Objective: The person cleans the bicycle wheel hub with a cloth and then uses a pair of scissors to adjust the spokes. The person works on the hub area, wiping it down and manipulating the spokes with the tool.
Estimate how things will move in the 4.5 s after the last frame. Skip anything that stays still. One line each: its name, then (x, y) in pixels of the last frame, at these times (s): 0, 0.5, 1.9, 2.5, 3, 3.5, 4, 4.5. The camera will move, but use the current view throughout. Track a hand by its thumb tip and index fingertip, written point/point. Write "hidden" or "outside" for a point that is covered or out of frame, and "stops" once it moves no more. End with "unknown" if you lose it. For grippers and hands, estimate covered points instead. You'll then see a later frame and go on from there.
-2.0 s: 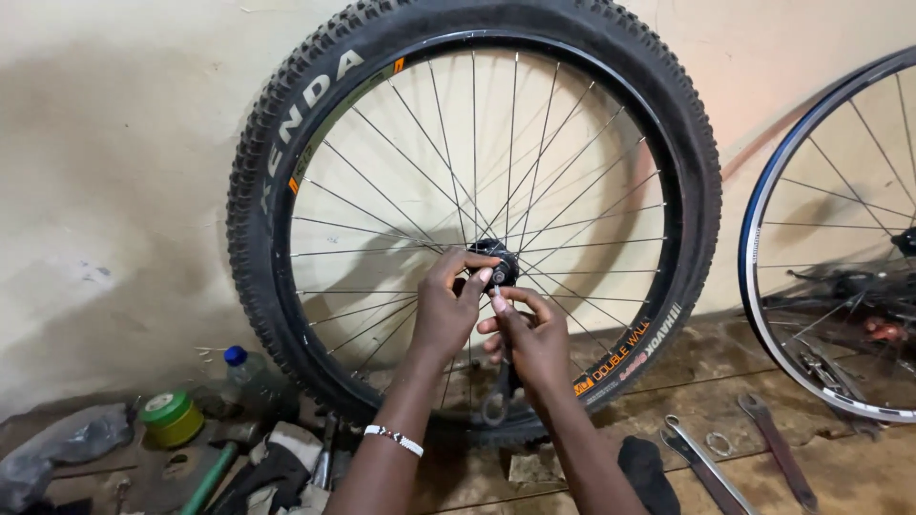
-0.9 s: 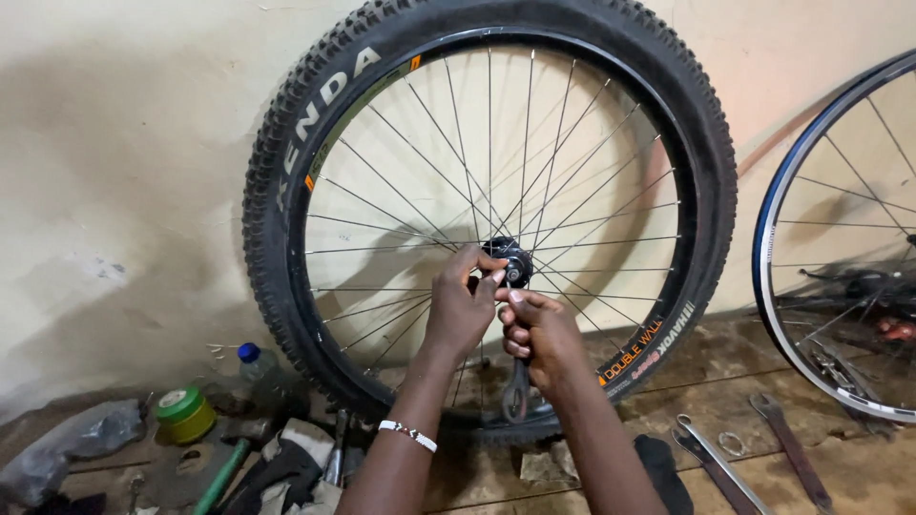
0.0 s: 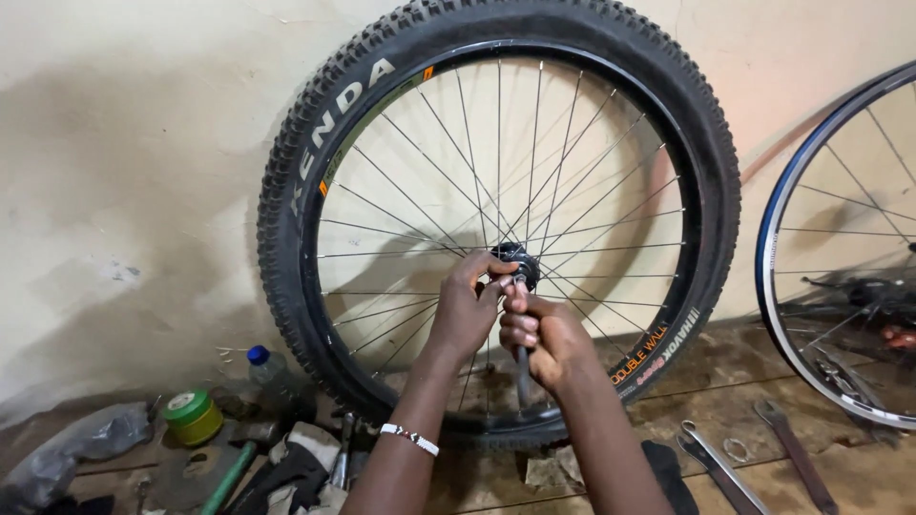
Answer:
black-handled scissors: (522, 358) (545, 307) (541, 306) (545, 312) (555, 351) (554, 377) (598, 445) (555, 447)
small beige cloth: (552, 471) (552, 471) (552, 471) (552, 471) (552, 471) (552, 471) (552, 471) (607, 448)
left hand: (502, 276)/(515, 267) (524, 285)/(526, 264) (519, 282)/(515, 260) (529, 283)/(513, 278) (523, 298)/(524, 266) (574, 384)/(570, 406) (618, 463)/(620, 463) (577, 461)/(576, 452)
right hand: (511, 292)/(508, 289) (540, 290)/(529, 285) (544, 287)/(536, 283) (541, 298)/(536, 295) (559, 294)/(550, 290) (566, 332)/(554, 345) (650, 476)/(660, 445) (590, 460)/(597, 425)

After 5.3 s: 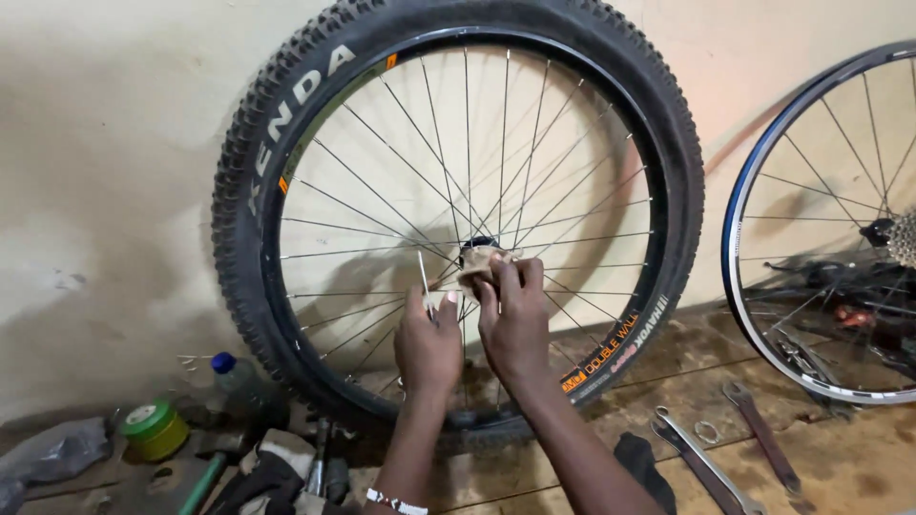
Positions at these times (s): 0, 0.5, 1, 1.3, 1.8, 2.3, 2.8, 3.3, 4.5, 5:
bicycle wheel with knobby Kenda tire: (469, 236) (469, 236) (469, 236) (469, 236) (469, 236) (483, 242) (483, 248) (476, 274) outside (508, 400)
black-handled scissors: (425, 286) (426, 304) (430, 307) (433, 311) (436, 317) (324, 344) (452, 345) (419, 367) hidden hidden
small beige cloth: (481, 266) (498, 271) (466, 283) (493, 314) (494, 316) (683, 355) (722, 303) outside hidden hidden
left hand: (449, 294)/(426, 282) (432, 312)/(428, 283) (439, 315)/(431, 280) (445, 318)/(431, 280) (451, 327)/(434, 281) (349, 332)/(357, 332) (434, 326)/(424, 315) (407, 382)/(412, 352) outside/(467, 440) outside/(178, 493)
right hand: (484, 281)/(492, 268) (514, 267)/(532, 263) (483, 283)/(479, 269) (481, 290)/(495, 293) (486, 298)/(491, 275) (645, 297)/(641, 314) (690, 247)/(702, 200) outside/(844, 241) outside (558, 429)/(566, 408)

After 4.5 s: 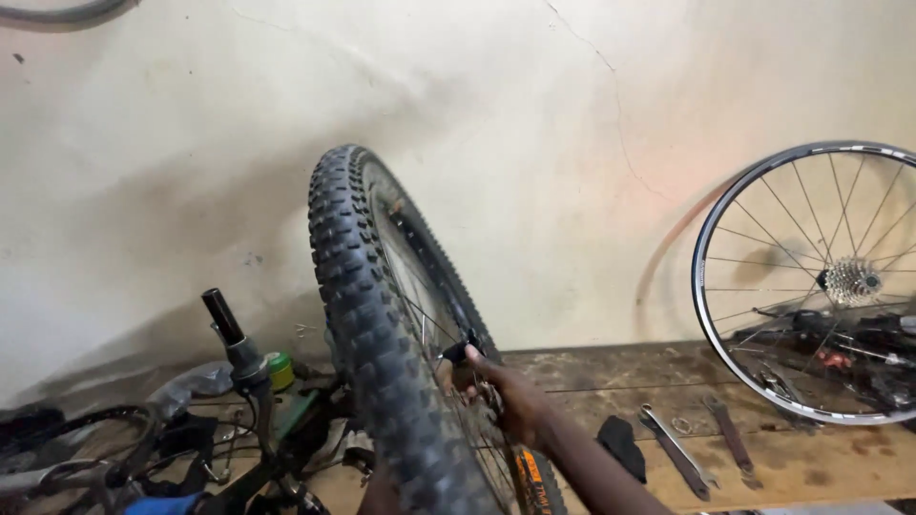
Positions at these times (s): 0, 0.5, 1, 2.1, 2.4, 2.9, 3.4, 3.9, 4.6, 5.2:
bicycle wheel with knobby Kenda tire: (415, 351) (460, 273) (470, 276) (415, 242) stops
black-handled scissors: hidden hidden (325, 263) (444, 277) (436, 279) (434, 281) (437, 274) (437, 275) (444, 275) (444, 279)
small beige cloth: (461, 381) (503, 326) (487, 324) (453, 279) (460, 275) (461, 297) (459, 283) (463, 289) (451, 358) (451, 358)
left hand: (428, 314)/(444, 303) (318, 322)/(312, 322) (359, 266)/(347, 253) (449, 284)/(453, 279) (445, 286)/(452, 277) (438, 294)/(445, 285) (439, 279)/(448, 267) (439, 280)/(446, 270) (458, 271)/(471, 260) (445, 256)/(467, 261)
right hand: (464, 346)/(458, 374) (485, 301)/(496, 304) (478, 310)/(492, 310) (454, 293)/(464, 280) (464, 279)/(469, 283) (488, 279)/(494, 284) (461, 297)/(466, 282) (453, 289)/(461, 288) (455, 287)/(454, 285) (450, 287)/(444, 278)

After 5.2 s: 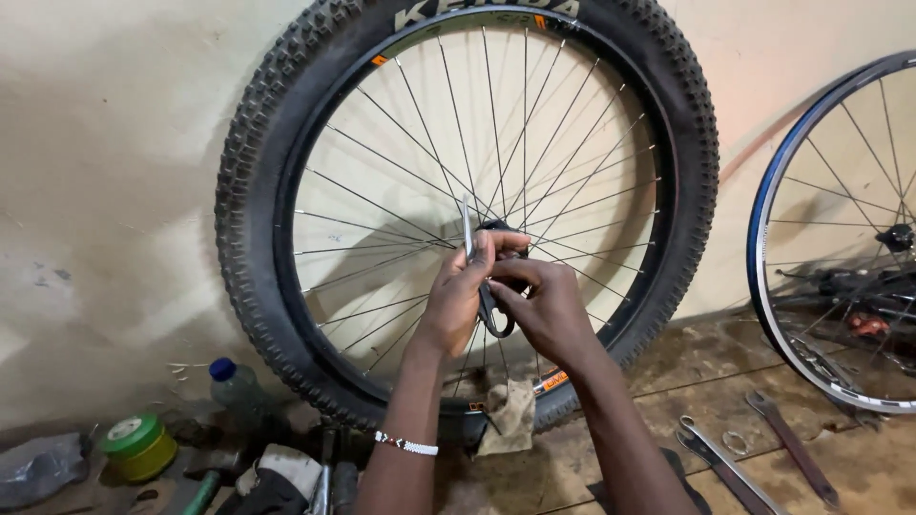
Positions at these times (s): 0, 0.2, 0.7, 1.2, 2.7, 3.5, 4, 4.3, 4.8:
black-handled scissors: (479, 272) (486, 271) (470, 253) (481, 261) (520, 234) (622, 219) (531, 269) stops
left hand: (482, 229)/(517, 235) (496, 228)/(524, 225) (493, 240)/(492, 243) (506, 255)/(492, 245) (509, 266)/(491, 250) (512, 255)/(504, 237) (510, 254)/(509, 247) (507, 252)/(507, 243) (507, 254)/(509, 239)
right hand: (492, 285)/(478, 271) (493, 287)/(491, 274) (539, 247)/(547, 247) (512, 264)/(516, 263) (526, 217)/(531, 216) (666, 172)/(654, 174) (534, 273)/(522, 265) (535, 278)/(525, 269) (544, 279)/(529, 269)

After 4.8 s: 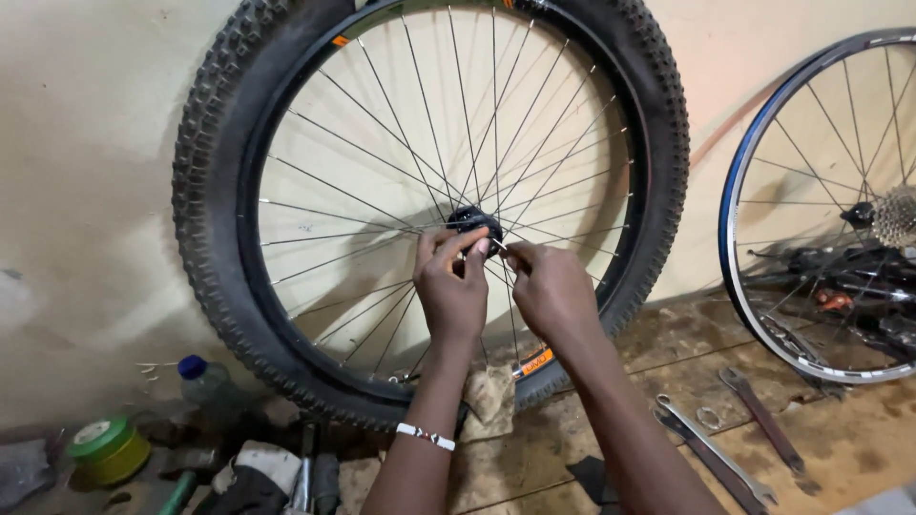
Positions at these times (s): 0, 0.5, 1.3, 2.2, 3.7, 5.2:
black-handled scissors: (508, 255) (510, 258) (507, 328) (523, 273) (479, 337) (499, 280)
left hand: (481, 242)/(482, 227) (476, 240)/(479, 228) (479, 245)/(479, 240) (479, 249)/(476, 242) (451, 255)/(472, 237) (480, 258)/(490, 237)
right hand: (520, 266)/(505, 257) (514, 263)/(501, 253) (495, 265)/(484, 270) (503, 248)/(510, 252) (462, 295)/(456, 307) (497, 265)/(486, 274)

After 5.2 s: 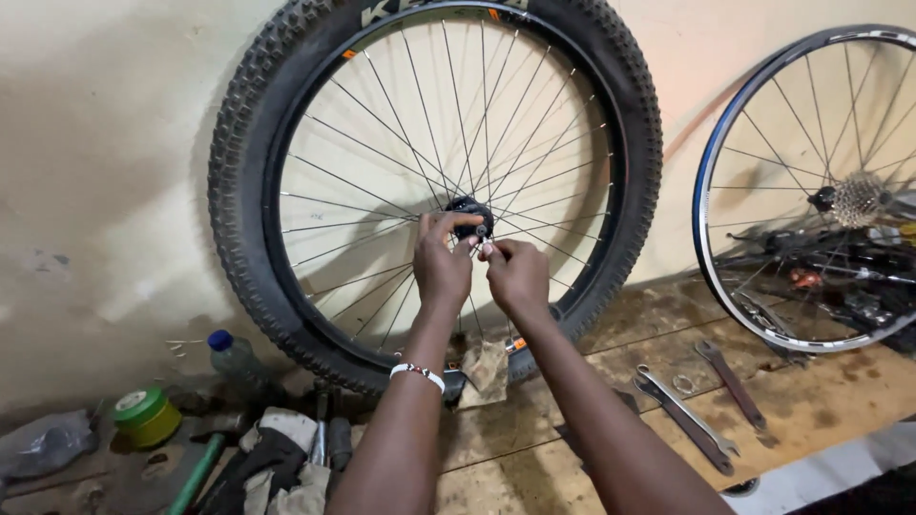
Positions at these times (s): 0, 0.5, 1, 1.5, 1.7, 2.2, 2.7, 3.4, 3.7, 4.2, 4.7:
black-handled scissors: (490, 260) (505, 255) (491, 350) (490, 278) (492, 320) (486, 304) (499, 302) (492, 309) (499, 302) (516, 266) (499, 257)
left hand: (472, 241)/(480, 223) (473, 245)/(479, 223) (464, 253)/(465, 220) (448, 253)/(461, 220) (458, 246)/(459, 218) (465, 249)/(467, 248) (479, 257)/(471, 259) (480, 258)/(470, 253) (482, 256)/(471, 258) (443, 241)/(440, 236) (433, 254)/(442, 243)
right hand: (488, 247)/(479, 256) (507, 244)/(498, 251) (468, 343)/(496, 356) (481, 271)/(478, 272) (494, 266)/(473, 280) (473, 275)/(487, 276) (506, 268)/(524, 271) (509, 301)/(485, 261) (510, 328)/(487, 285) (497, 271)/(488, 289) (478, 270)/(463, 294)

